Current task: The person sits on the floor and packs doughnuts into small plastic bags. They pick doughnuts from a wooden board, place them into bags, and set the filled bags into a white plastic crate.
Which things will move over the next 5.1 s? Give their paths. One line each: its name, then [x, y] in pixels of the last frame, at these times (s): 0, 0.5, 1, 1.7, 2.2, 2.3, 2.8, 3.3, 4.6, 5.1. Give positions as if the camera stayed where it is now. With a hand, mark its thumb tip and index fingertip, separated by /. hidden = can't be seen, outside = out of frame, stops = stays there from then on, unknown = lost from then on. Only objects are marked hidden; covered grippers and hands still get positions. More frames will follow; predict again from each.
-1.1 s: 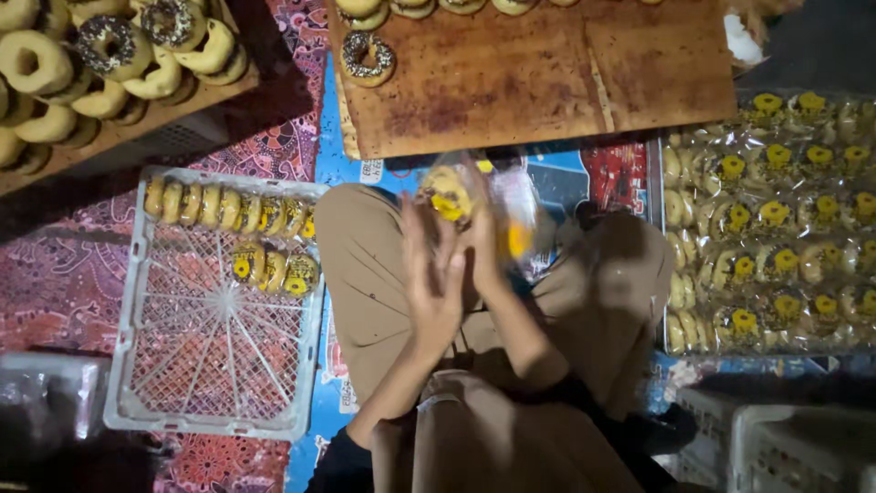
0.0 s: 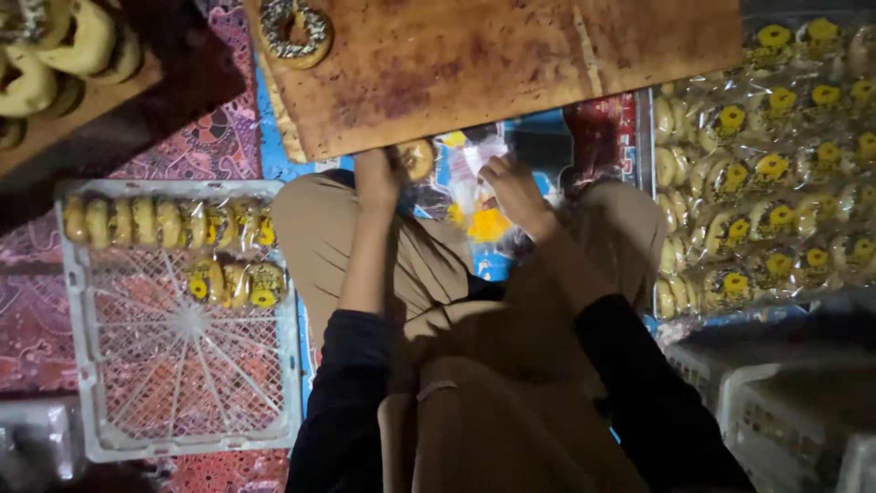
chocolate sprinkle doughnut: [296, 30] [296, 30] [295, 25] [317, 171] [445, 260] [440, 296] [431, 298] [396, 198] [420, 158] [355, 282]
clear plastic bag with yellow logo: [485, 192] [493, 197] [215, 192] [302, 164] [436, 230] [439, 259] [431, 272] [394, 191] [423, 159] [369, 270]
bagged doughnut: [415, 160] [399, 160] [399, 160] [399, 160] [399, 160] [399, 160] [399, 160] hidden hidden [378, 288]
left hand: [402, 148]/[391, 142] [524, 223]/[535, 212] [158, 191]/[178, 175] [276, 160]/[278, 114] [399, 218]/[408, 199] [419, 228]/[426, 210] [413, 251]/[414, 241] [401, 243]/[366, 200] [432, 146]/[409, 116] [410, 313]/[351, 250]
right hand: [482, 204]/[483, 186] [507, 229]/[504, 215] [299, 65]/[338, 3] [348, 218]/[349, 153] [407, 219]/[403, 188] [416, 227]/[422, 194] [421, 244]/[418, 222] [418, 210]/[426, 161] [414, 161]/[436, 159] [393, 321]/[382, 239]

